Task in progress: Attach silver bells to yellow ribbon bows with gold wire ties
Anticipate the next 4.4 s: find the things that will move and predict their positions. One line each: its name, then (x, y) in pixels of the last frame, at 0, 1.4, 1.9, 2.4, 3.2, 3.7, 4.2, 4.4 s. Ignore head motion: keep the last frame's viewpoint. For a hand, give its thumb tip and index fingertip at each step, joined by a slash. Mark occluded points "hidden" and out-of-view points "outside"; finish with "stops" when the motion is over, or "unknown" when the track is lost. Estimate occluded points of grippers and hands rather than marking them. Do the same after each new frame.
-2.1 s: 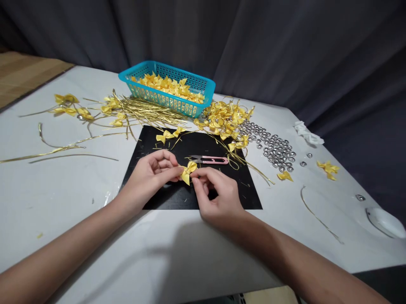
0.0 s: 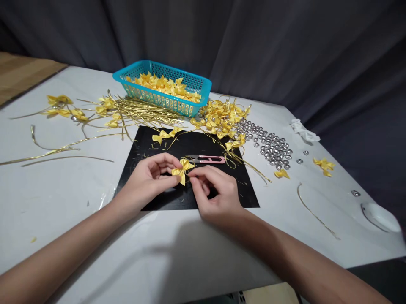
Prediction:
yellow ribbon bow with gold wire tie: (183, 171) (181, 171) (182, 174) (184, 174) (191, 178) (193, 182) (191, 178) (190, 176)
left hand: (186, 178)/(181, 169) (178, 173)/(178, 171) (174, 174)/(179, 175) (178, 174)/(181, 174) (197, 177)/(189, 179) (196, 184)/(187, 177) (191, 181)/(181, 174) (190, 179)/(181, 172)

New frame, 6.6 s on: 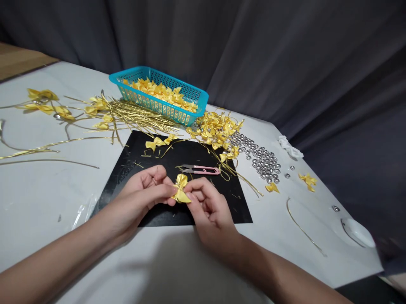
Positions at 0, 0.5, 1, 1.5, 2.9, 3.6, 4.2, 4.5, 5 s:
left hand: (181, 187)/(157, 186) (183, 191)/(156, 189) (184, 192)/(159, 190) (183, 192)/(161, 190) (183, 188)/(166, 189) stops
right hand: (185, 196)/(183, 198) (190, 196)/(187, 202) (196, 199)/(191, 205) (198, 199)/(190, 208) (198, 202)/(186, 208) (198, 200)/(186, 206) stops

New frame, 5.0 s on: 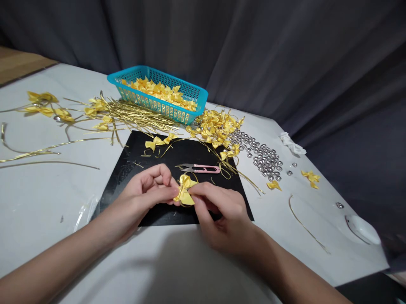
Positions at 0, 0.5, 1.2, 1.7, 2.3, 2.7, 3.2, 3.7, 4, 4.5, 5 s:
left hand: (182, 187)/(165, 187) (183, 186)/(168, 190) (187, 196)/(167, 195) (187, 190)/(164, 190) (183, 190)/(161, 190) (184, 188)/(162, 188) (182, 194)/(157, 188) (181, 188)/(157, 192) (182, 190)/(156, 191) (184, 189)/(157, 189) (184, 192)/(160, 192)
right hand: (198, 198)/(187, 203) (196, 199)/(185, 204) (194, 200)/(192, 209) (184, 193)/(191, 195) (184, 191)/(190, 195) (186, 187)/(189, 192) (185, 190)/(189, 195) (190, 195)/(185, 199) (190, 195)/(185, 199) (190, 200)/(186, 199) (191, 200)/(185, 201)

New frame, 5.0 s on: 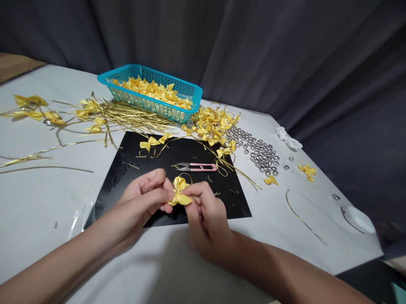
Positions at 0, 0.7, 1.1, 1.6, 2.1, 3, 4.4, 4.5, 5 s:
right hand: (186, 199)/(180, 201) (189, 202)/(178, 197) (190, 203)/(181, 202) (199, 198)/(188, 199) (195, 199)/(183, 203) (195, 204)/(184, 211) (180, 193)/(187, 195) (181, 192)/(187, 195) (181, 197)/(185, 199)

